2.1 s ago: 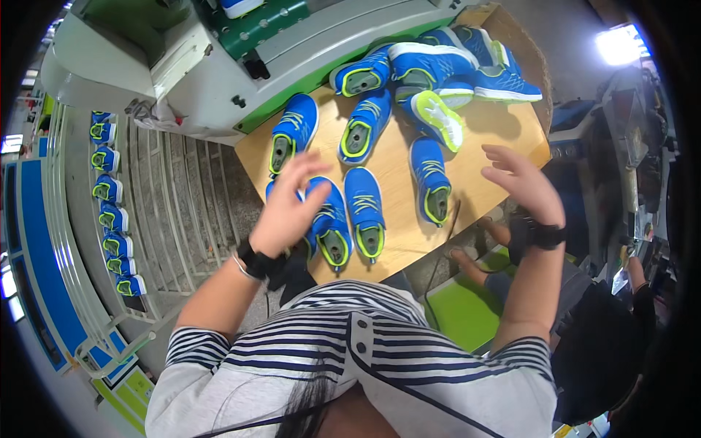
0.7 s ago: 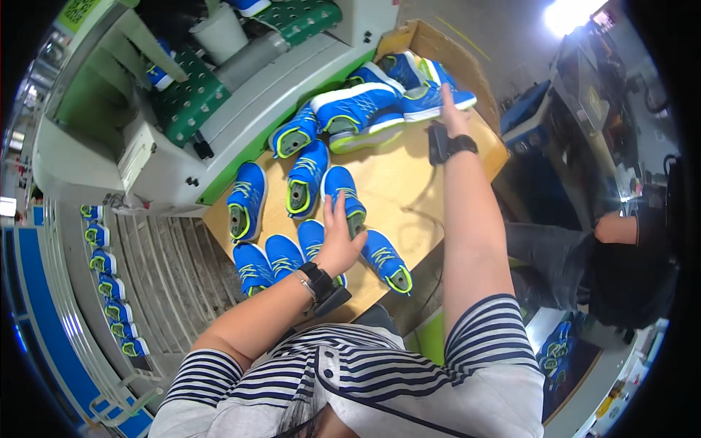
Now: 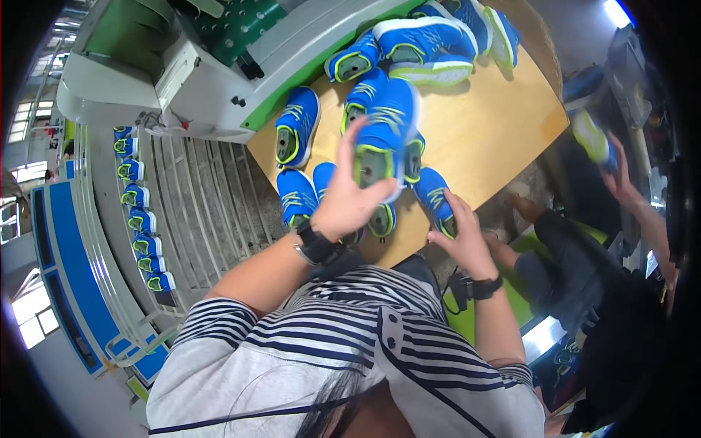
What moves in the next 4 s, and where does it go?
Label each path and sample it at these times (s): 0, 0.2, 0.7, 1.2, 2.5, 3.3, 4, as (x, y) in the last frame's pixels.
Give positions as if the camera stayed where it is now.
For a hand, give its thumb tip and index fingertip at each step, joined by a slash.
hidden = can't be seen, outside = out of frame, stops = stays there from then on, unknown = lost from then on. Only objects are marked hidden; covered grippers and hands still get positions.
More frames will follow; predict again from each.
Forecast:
blue sneaker: (384, 134) (315, 145) (298, 125) outside outside outside hidden
blue sneaker: (412, 155) (412, 155) (397, 151) outside outside hidden hidden
blue sneaker: (436, 200) (457, 193) (456, 183) stops
blue sneaker: (425, 39) (425, 39) (425, 39) (425, 39) (424, 39) (424, 146) (211, 12)
blue sneaker: hidden (530, 72) (530, 72) hidden (512, 146) (523, 147) outside
left hand: (389, 183)/(362, 120) (333, 173)/(295, 131) (319, 170)/(273, 122) outside (416, 65)/(410, 21) (417, 173)/(408, 123) (224, 32)/(175, 26)
right hand: (434, 235)/(448, 193) (451, 216)/(475, 187) (418, 159)/(437, 144) outside (502, 156)/(525, 149) (536, 173)/(544, 151) (398, 15)/outside

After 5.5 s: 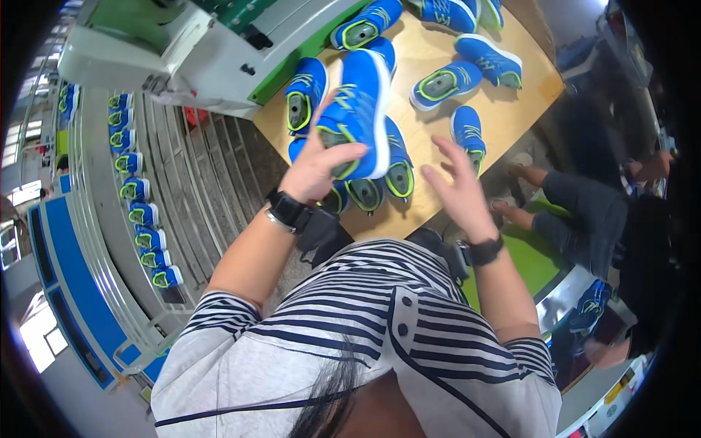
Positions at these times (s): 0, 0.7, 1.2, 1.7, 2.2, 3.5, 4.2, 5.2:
blue sneaker: (469, 136) (469, 136) (469, 136) (469, 136) (443, 156) (96, 273) (94, 282) (94, 282)
blue sneaker: (356, 113) outside outside outside outside hidden hidden hidden
blue sneaker: (395, 162) outside hidden hidden hidden hidden hidden hidden
blue sneaker: (490, 60) (490, 60) (490, 60) (490, 60) (490, 60) (442, 146) (419, 154) outside
blue sneaker: hidden hidden hidden hidden hidden (491, 67) (491, 67) outside
left hand: (366, 150)/(341, 97) (258, 4)/(219, 4) outside (470, 103)/(473, 75) (458, 179)/(462, 150) (103, 272)/(91, 270) (349, 171)/(339, 122) outside
right hand: (422, 174)/(433, 137) outside outside (596, 307)/(610, 240) (525, 99)/(533, 59) (453, 154)/(457, 143) (440, 156)/(435, 150) unknown

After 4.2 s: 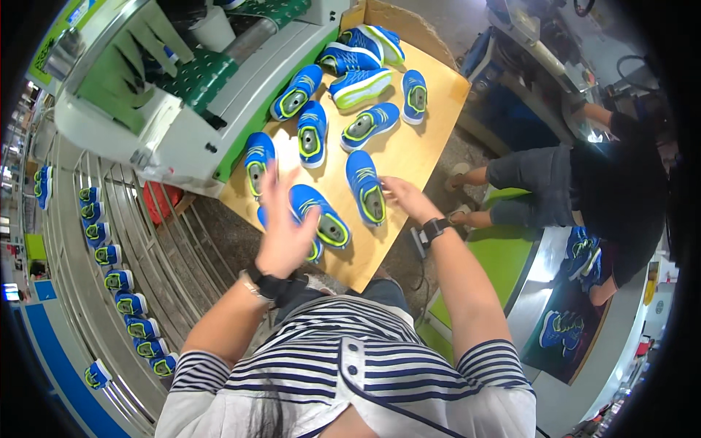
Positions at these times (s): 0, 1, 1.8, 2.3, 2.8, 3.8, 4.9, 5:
blue sneaker: (366, 187) (187, 56) (182, 50) (182, 50) hidden hidden hidden hidden
blue sneaker: (414, 96) outside hidden hidden hidden hidden hidden hidden
blue sneaker: (369, 126) (369, 126) (369, 126) (369, 160) (386, 160) outside hidden hidden
blue sneaker: (360, 88) (360, 88) (365, 93) (346, 135) (350, 177) (364, 152) stops
blue sneaker: hidden hidden hidden (366, 94) (366, 94) (366, 94) (319, 80) (330, 69)
left hand: (313, 209)/(295, 170) (206, 52)/(160, 50) (354, 99)/(338, 89) (348, 168)/(328, 133) (375, 197)/(343, 174) (266, 94)/(226, 81) (335, 89)/(332, 72) (326, 81)/(321, 65)
right hand: (383, 181)/(378, 180) outside (449, 195)/(452, 189) (365, 171)/(384, 150) (380, 184)/(392, 160) outside (434, 294)/(435, 284) (436, 307)/(437, 298)

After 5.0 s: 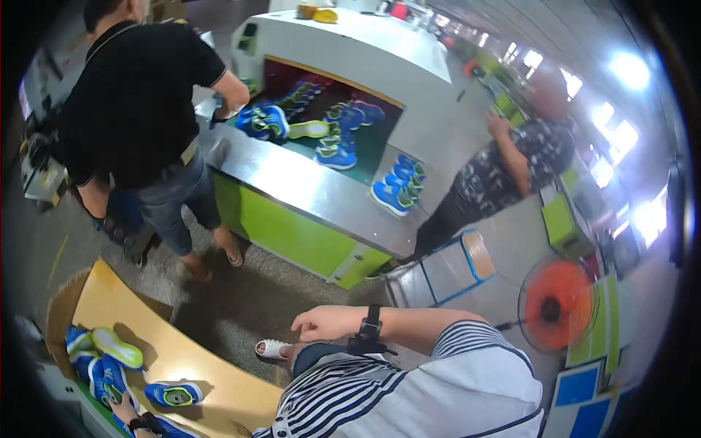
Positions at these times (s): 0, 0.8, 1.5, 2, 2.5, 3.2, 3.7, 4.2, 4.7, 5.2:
blue sneaker: (173, 393) (173, 393) (173, 393) (169, 395) (198, 430) (196, 436) stops
blue sneaker: (113, 385) (172, 410) (192, 388) (190, 369) (206, 400) (197, 395) hidden hidden hidden hidden
blue sneaker: (116, 348) (116, 348) (116, 348) (116, 348) (119, 348) (187, 370) hidden hidden hidden hidden
blue sneaker: hidden hidden hidden hidden hidden (132, 399) (132, 399) (132, 399) (129, 396) (129, 379)
blue sneaker: hidden hidden hidden hidden hidden hidden hidden (97, 327) (113, 315) (148, 337)
left hand: (124, 393)/(110, 392) (185, 429)/(167, 419) (214, 409)/(193, 404) (190, 386)/(165, 398) (223, 420)/(199, 430) (220, 379)/(191, 398) unknown
right hand: (304, 338)/(297, 331) (419, 270)/(420, 271) (285, 311)/(265, 287) (190, 364)/(178, 339) (155, 374)/(137, 366) (221, 372)/(187, 348) unknown

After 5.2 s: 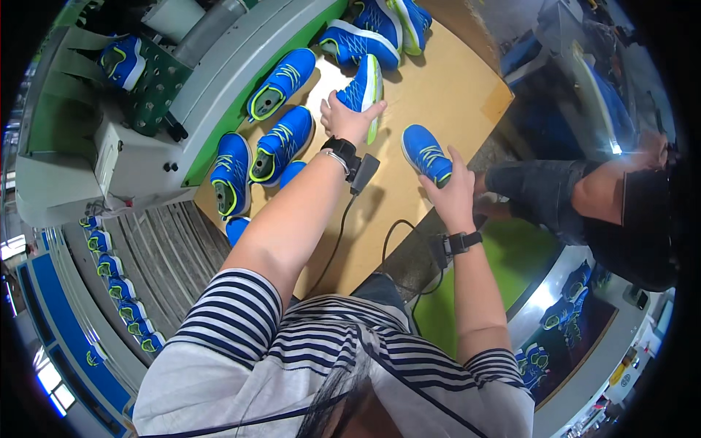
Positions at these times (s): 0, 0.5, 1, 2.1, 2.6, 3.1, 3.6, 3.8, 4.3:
blue sneaker: (361, 93) (355, 155) (318, 225) (318, 225) (318, 225) (318, 225) (318, 225) (318, 225) (341, 214)
blue sneaker: (427, 154) (439, 158) (369, 204) (382, 183) outside hidden hidden hidden hidden
blue sneaker: hidden (408, 85) (398, 87) (118, 76) (102, 83) (102, 83) hidden hidden hidden
blue sneaker: (359, 45) (359, 45) (359, 45) (359, 45) (359, 45) (349, 64) (429, 244) (360, 234) (124, 85)
left hand: (383, 107)/(331, 90) (373, 182)/(356, 138) (321, 224)/(316, 198) (145, 50)/(116, 74) (279, 163)/(253, 120) (283, 210)/(252, 167) (341, 261)/(337, 185) (353, 284)/(343, 203) (165, 75)/(120, 91)
right hand: (426, 180)/(452, 149) (430, 171)/(457, 153) (374, 122)/(393, 87) (381, 215)/(401, 175) outside (367, 94)/(383, 66) (483, 212)/(474, 202) (434, 167)/(410, 155) (359, 223)/(379, 188)

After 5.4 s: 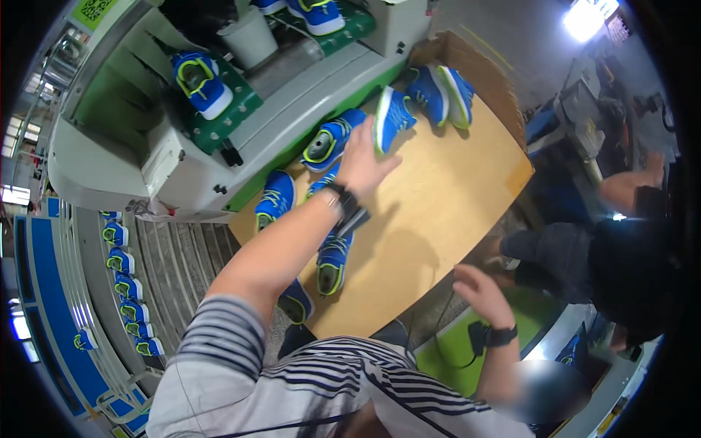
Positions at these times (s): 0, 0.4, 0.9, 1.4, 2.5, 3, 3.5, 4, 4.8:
blue sneaker: (392, 118) (406, 215) (378, 271) (372, 276) (203, 98) (200, 85) hidden hidden hidden
blue sneaker: hidden (513, 139) (513, 139) (384, 168) (393, 48) (309, 12) hidden hidden hidden
blue sneaker: (428, 94) (428, 94) (428, 94) (428, 94) hidden (426, 86) (420, 264) (271, 294) (246, 305)
left hand: (394, 157)/(372, 123) (389, 221)/(390, 198) (305, 242)/(305, 227) (371, 323)/(365, 277) (227, 117)/(179, 91) (267, 210)/(246, 173) (372, 301)/(400, 263) (274, 327)/(252, 276) (253, 338)/(229, 296)
right hand: (456, 288)/(457, 270) (443, 309)/(470, 275) (377, 286)/(393, 257) (393, 194)/(416, 164) (397, 69)/(431, 36) (424, 112)/(445, 92) (447, 249)/(453, 219) (349, 270)/(357, 252) (359, 195)/(355, 175)

